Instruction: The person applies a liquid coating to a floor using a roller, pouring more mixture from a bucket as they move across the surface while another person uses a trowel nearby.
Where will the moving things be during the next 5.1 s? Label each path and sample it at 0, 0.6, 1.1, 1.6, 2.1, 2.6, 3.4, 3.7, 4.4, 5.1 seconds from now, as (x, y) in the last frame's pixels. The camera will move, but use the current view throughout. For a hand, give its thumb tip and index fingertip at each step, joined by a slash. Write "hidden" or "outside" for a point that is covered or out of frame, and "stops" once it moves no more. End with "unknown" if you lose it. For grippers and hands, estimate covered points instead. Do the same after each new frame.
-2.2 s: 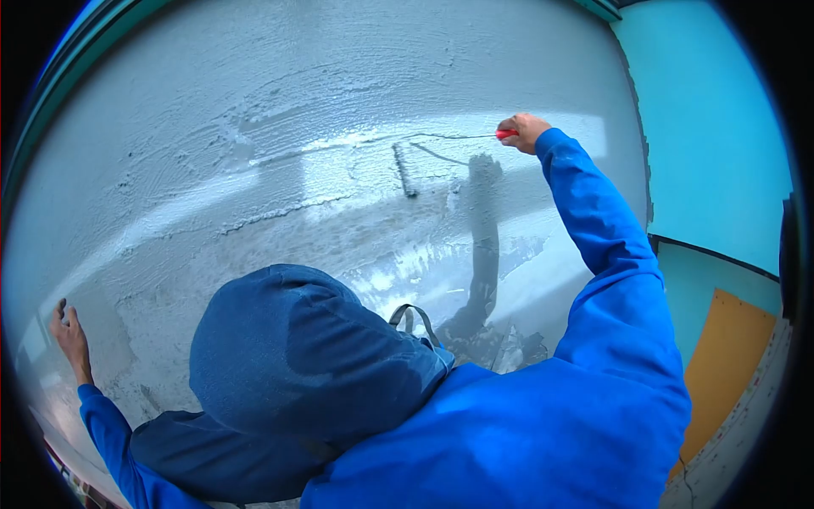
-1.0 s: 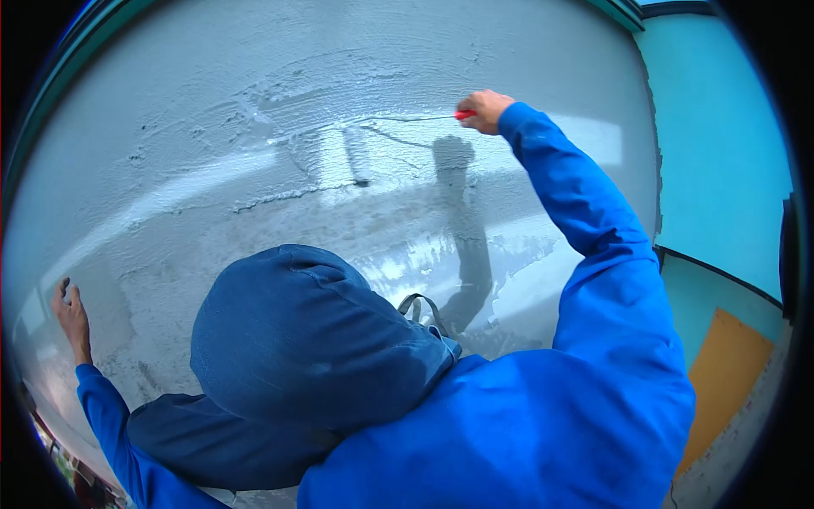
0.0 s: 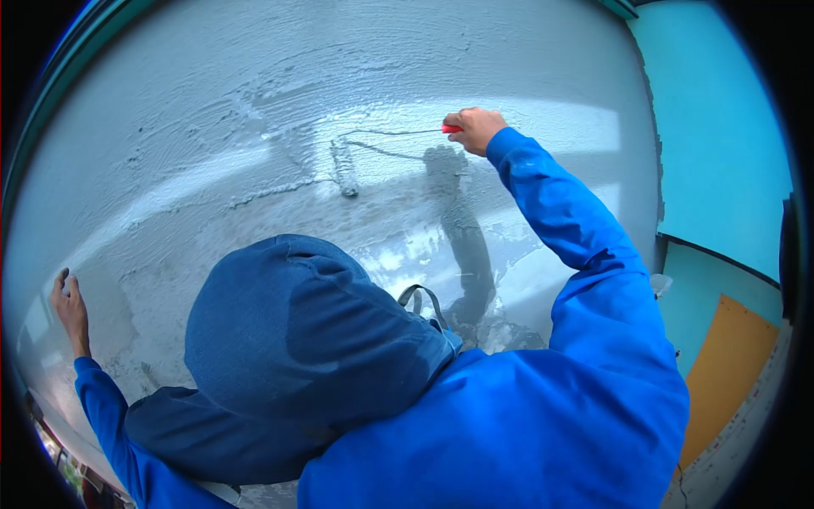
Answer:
paint roller with red handle: (388, 134) (528, 122) (287, 141) (482, 52) (196, 100) (123, 140) (492, 128) (448, 119) (144, 226) (303, 159)
left hand: (69, 278)/(64, 270) (72, 281)/(66, 273) (68, 289)/(63, 283) (72, 297)/(66, 291) (53, 314)/(43, 296) (57, 297)/(49, 280) (70, 296)/(62, 273) (68, 308)/(58, 284) (53, 354)/(40, 335) (59, 351)/(46, 329)
right hand: (459, 138)/(454, 129) (574, 142)/(571, 134) (356, 127)/(355, 117) (530, 71)/(530, 66) (240, 71)/(240, 64) (152, 119)/(156, 111) (546, 151)/(545, 142) (509, 138)/(508, 128) (147, 232)/(149, 223) (374, 163)/(367, 150)

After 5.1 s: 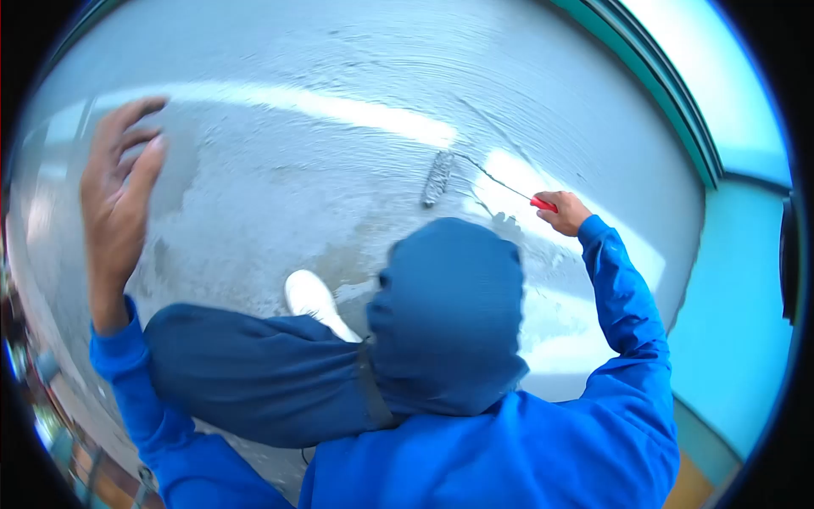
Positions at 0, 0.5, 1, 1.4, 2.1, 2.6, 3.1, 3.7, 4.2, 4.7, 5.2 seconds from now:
paint roller with red handle: (483, 172) (610, 250) (583, 181) (425, 112) (295, 23) (462, 139) (613, 232) (552, 122) (594, 182) (539, 98) (394, 30)
left hand: (151, 144)/(154, 100) (206, 114)/(212, 79) (223, 115)/(225, 78) (213, 113)/(219, 76) (142, 120)/(148, 77) (170, 109)/(179, 65) (194, 109)/(203, 78) (181, 125)/(187, 93) (218, 97)/(225, 70) (208, 101)/(213, 76) (178, 89)/(186, 69)
right hand: (540, 213)/(535, 199) (636, 288)/(634, 282) (620, 213)/(616, 208) (487, 125)/(479, 115) (340, 47)/(335, 39) (516, 188)/(510, 170) (631, 276)/(628, 265) (590, 153)/(583, 139) (628, 212)/(622, 200) (585, 125)/(576, 116) (460, 34)/(447, 28)

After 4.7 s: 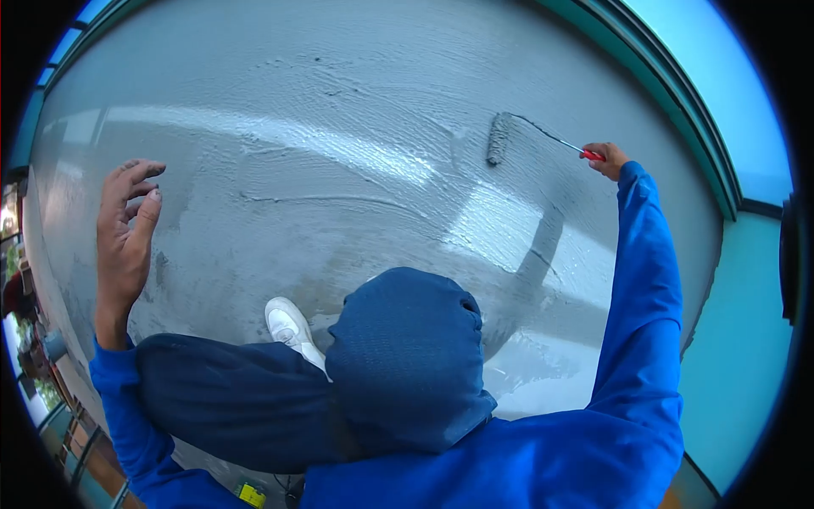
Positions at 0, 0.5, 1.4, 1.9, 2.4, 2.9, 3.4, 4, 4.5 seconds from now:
paint roller with red handle: (542, 131) (381, 58) (294, 41) (505, 149) (615, 264) (457, 158) (215, 144) (260, 177) (505, 236)
left hand: (152, 195)/(157, 165) (135, 172)/(143, 147) (119, 168)/(128, 143) (127, 175)/(133, 147) (139, 183)/(145, 153) (130, 202)/(135, 169) (73, 233)/(72, 202) (58, 253)/(54, 223) (112, 206)/(113, 171)
right hand: (592, 164)/(583, 153) (450, 61)/(437, 54) (346, 48)/(345, 43) (559, 200)/(554, 183) (641, 307)/(640, 295) (522, 206)/(515, 188) (264, 155)/(263, 147) (315, 201)/(310, 190) (555, 283)/(550, 268)

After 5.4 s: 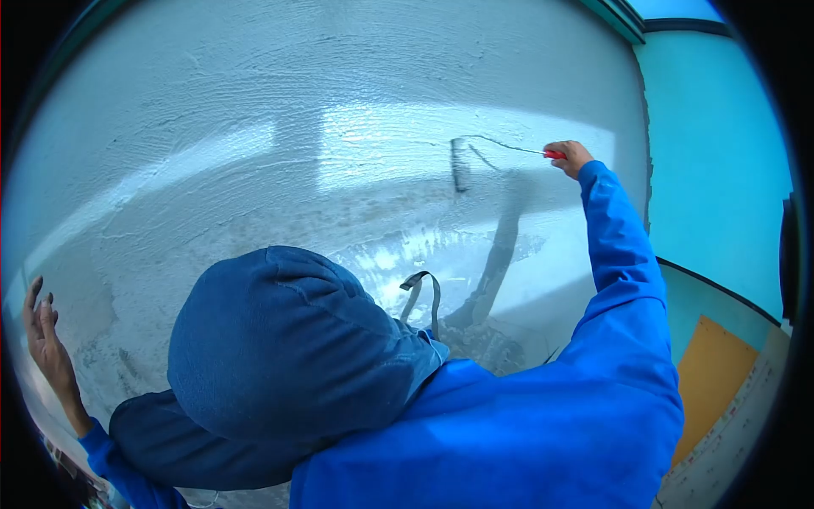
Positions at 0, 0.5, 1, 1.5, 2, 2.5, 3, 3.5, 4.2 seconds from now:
paint roller with red handle: (501, 144) (544, 147) (389, 116) (133, 221) (91, 262) (157, 206) (72, 250) (163, 188) (515, 148)
left hand: (43, 305)/(35, 279) (45, 304)/(36, 278) (43, 336)/(33, 310) unknown
right hand: (555, 163)/(547, 151) (591, 171)/(583, 159) (464, 123)/(451, 111) (176, 211)/(169, 199) (96, 264)/(101, 261) (198, 203)/(195, 189) (95, 234)/(99, 231) (219, 184)/(210, 173) (568, 173)/(564, 165)

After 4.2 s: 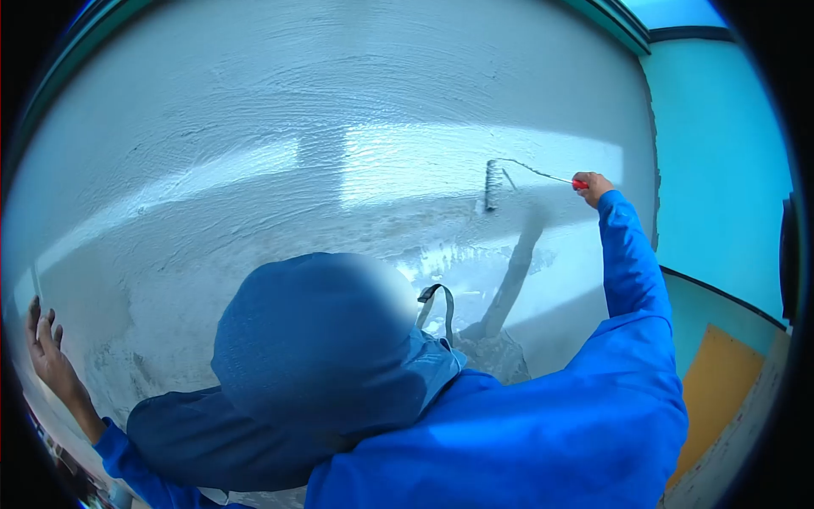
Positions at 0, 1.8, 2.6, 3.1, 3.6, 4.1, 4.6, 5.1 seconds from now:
paint roller with red handle: (529, 168) hidden (513, 86) (262, 61) (95, 151) (190, 66) (468, 41) (543, 68)

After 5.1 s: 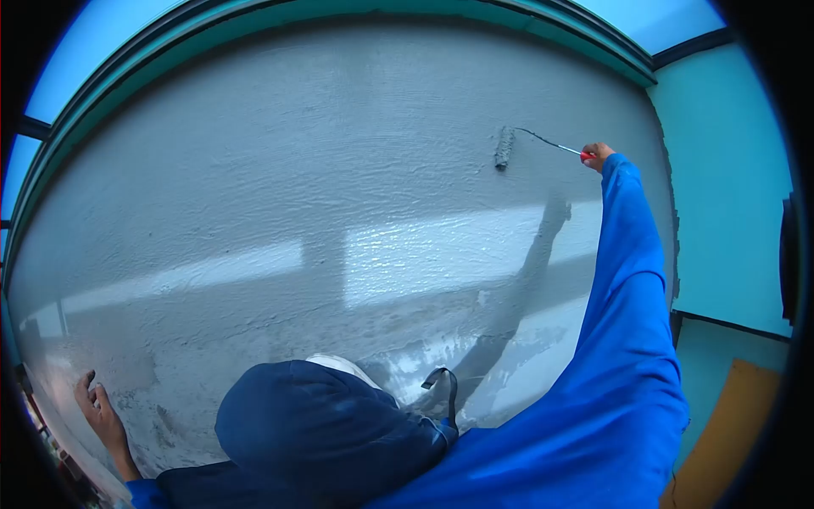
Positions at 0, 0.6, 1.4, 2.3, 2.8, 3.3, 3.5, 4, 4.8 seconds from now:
paint roller with red handle: (542, 139) (292, 104) (164, 170) (535, 153) (329, 148) (140, 233) (127, 243) (257, 188) (505, 165)
left hand: (94, 387)/(87, 371) (91, 403)/(86, 387) (102, 441)/(101, 429) (99, 440)/(91, 421) (99, 442)/(94, 424) (105, 451)/(105, 439) (107, 453)/(107, 440) (100, 445)/(96, 428) (101, 438)/(94, 419)
right hand: (583, 161)/(581, 153) (347, 95)/(345, 87) (195, 153)/(197, 146) (584, 171)/(578, 160) (387, 146)/(383, 137) (168, 223)/(170, 214) (155, 230)/(157, 221) (311, 180)/(307, 172) (560, 181)/(554, 172)

